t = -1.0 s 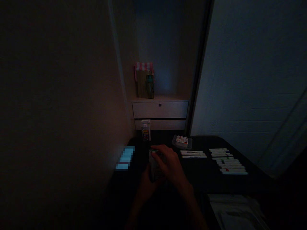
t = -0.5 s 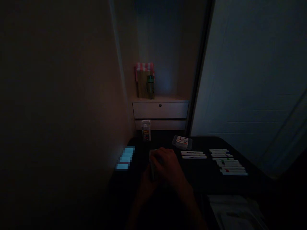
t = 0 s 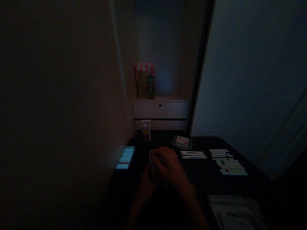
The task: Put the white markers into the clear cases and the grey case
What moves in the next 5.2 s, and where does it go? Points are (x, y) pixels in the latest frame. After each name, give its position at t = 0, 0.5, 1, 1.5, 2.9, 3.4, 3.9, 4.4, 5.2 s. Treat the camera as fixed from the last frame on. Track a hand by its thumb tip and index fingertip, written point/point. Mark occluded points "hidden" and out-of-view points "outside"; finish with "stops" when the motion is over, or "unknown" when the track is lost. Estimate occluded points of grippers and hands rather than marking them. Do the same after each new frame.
white marker: (194, 157) (194, 157) (199, 157) (195, 159) (184, 157) (186, 146) (169, 150) (164, 154) (155, 154)
right hand: (153, 157)/(151, 157) (173, 147)/(170, 146) (183, 157)/(181, 154) (181, 161)/(177, 160) (190, 150)/(189, 148) (202, 139)/(205, 135) (183, 140)/(185, 136) (170, 146)/(170, 142) (155, 156)/(151, 153)

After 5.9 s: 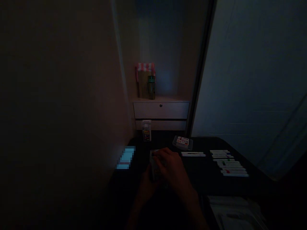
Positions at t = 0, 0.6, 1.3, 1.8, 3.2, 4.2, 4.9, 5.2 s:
white marker: (194, 155) (194, 155) (197, 156) (193, 157) (172, 170) (177, 160) (177, 145) (168, 147)
right hand: (156, 157)/(153, 157) (166, 147)/(163, 148) (179, 156)/(179, 152) (175, 157)/(174, 157) (174, 162)/(174, 162) (175, 157)/(174, 151) (180, 144)/(192, 130) (168, 148)/(173, 133)

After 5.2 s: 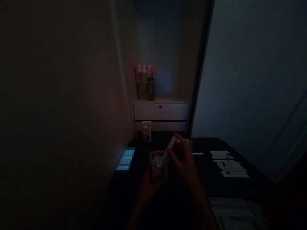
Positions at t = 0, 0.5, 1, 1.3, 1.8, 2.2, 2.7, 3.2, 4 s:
white marker: (169, 147) (160, 156) (157, 155) hidden hidden hidden hidden hidden hidden
white marker: (197, 154) (197, 154) (197, 154) (197, 154) (197, 154) (194, 154) (190, 156) (186, 161) (180, 160)
right hand: (169, 149)/(174, 134) (161, 156)/(157, 153) (161, 157)/(157, 157) (173, 148)/(170, 145) (179, 157)/(180, 152) (177, 158)/(177, 153) (176, 158)/(175, 157) (178, 157)/(177, 158) (187, 163)/(186, 163)

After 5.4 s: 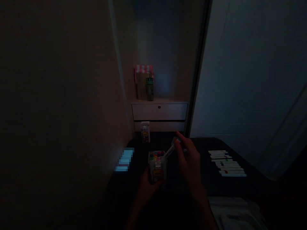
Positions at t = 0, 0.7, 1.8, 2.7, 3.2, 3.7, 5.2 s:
white marker: (169, 151) (161, 152) hidden hidden hidden hidden hidden
right hand: (177, 142)/(175, 132) (161, 155)/(157, 146) (158, 172)/(164, 146) (156, 173)/(162, 142) (156, 174)/(167, 138) (157, 172)/(158, 145) (159, 163)/(153, 154)

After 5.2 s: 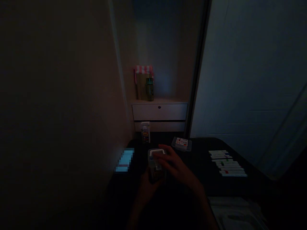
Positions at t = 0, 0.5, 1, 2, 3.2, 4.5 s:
right hand: (160, 163)/(154, 155) (161, 168)/(154, 155) (159, 168)/(154, 155) (158, 167)/(154, 155) (158, 166)/(154, 155) (158, 170)/(154, 155)

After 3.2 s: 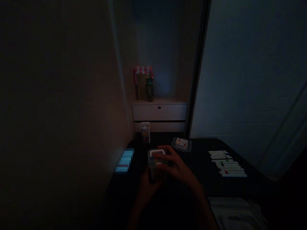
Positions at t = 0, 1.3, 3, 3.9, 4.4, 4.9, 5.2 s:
clear marker case: (157, 165) (157, 164) (158, 147) (156, 132) stops
left hand: (163, 178)/(156, 167) (163, 178)/(157, 166) (155, 171)/(151, 160) (155, 172)/(155, 165) (155, 172)/(156, 166) (156, 172)/(157, 167) (157, 171)/(157, 168)
right hand: (158, 166)/(154, 155) (158, 170)/(154, 155) (158, 157)/(159, 148) (156, 140)/(157, 135) (156, 140)/(156, 135) unknown

